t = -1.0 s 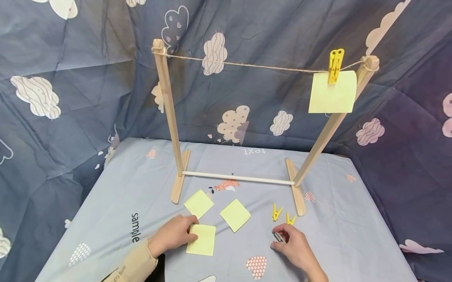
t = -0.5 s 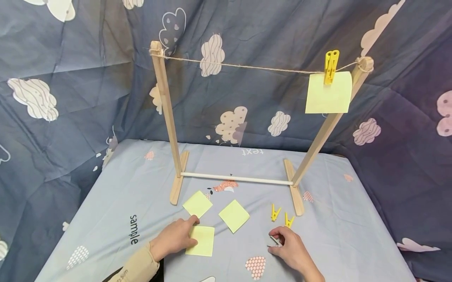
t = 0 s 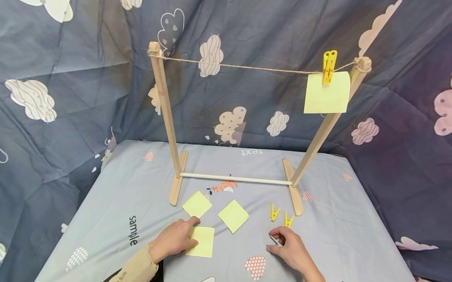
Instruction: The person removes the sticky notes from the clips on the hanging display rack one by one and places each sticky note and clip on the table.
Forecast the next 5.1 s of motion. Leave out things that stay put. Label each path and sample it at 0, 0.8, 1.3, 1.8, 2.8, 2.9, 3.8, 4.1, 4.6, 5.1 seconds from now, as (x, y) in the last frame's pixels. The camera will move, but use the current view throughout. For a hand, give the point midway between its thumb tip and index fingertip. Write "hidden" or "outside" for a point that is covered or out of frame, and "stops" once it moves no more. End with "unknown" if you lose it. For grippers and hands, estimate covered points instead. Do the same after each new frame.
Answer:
yellow sticky note: (327, 94) (327, 94) (327, 94) (327, 94) (327, 94) (327, 94) (315, 96) (319, 97) (314, 100) (308, 103)
yellow plastic clothespin: (329, 67) (329, 67) (329, 67) (329, 67) (326, 65) (325, 66) (320, 70) (321, 71) (323, 68) (321, 63)
left hand: (205, 233) (209, 194) (218, 151) (243, 119) (299, 112) (301, 108) (305, 104) (306, 105) (303, 107) (297, 110)
right hand: (275, 241) (310, 208) (354, 151) (364, 71) (335, 53) (333, 55) (333, 60) (333, 59) (338, 54) (339, 48)

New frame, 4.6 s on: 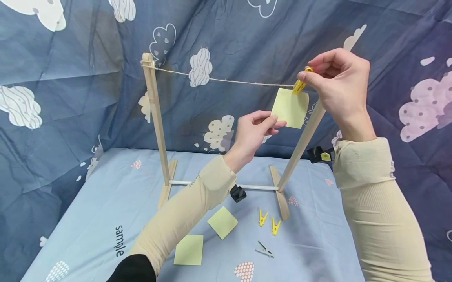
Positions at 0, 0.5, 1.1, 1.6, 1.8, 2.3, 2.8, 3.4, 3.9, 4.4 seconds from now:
yellow sticky note: (290, 108) (286, 110) (280, 112) (270, 114) (263, 120) (248, 144) (238, 178) (229, 219) (225, 243) (220, 256)
yellow plastic clothespin: (302, 81) (301, 76) (299, 73) (302, 75) (305, 83) (310, 104) (299, 139) (289, 168) (292, 192) (276, 208)
left hand: (285, 115) (280, 118) (274, 118) (265, 118) (256, 123) (242, 140) (235, 171) (230, 210) (228, 231) (225, 243)
right hand: (312, 69) (313, 65) (313, 60) (319, 60) (324, 68) (330, 94) unknown

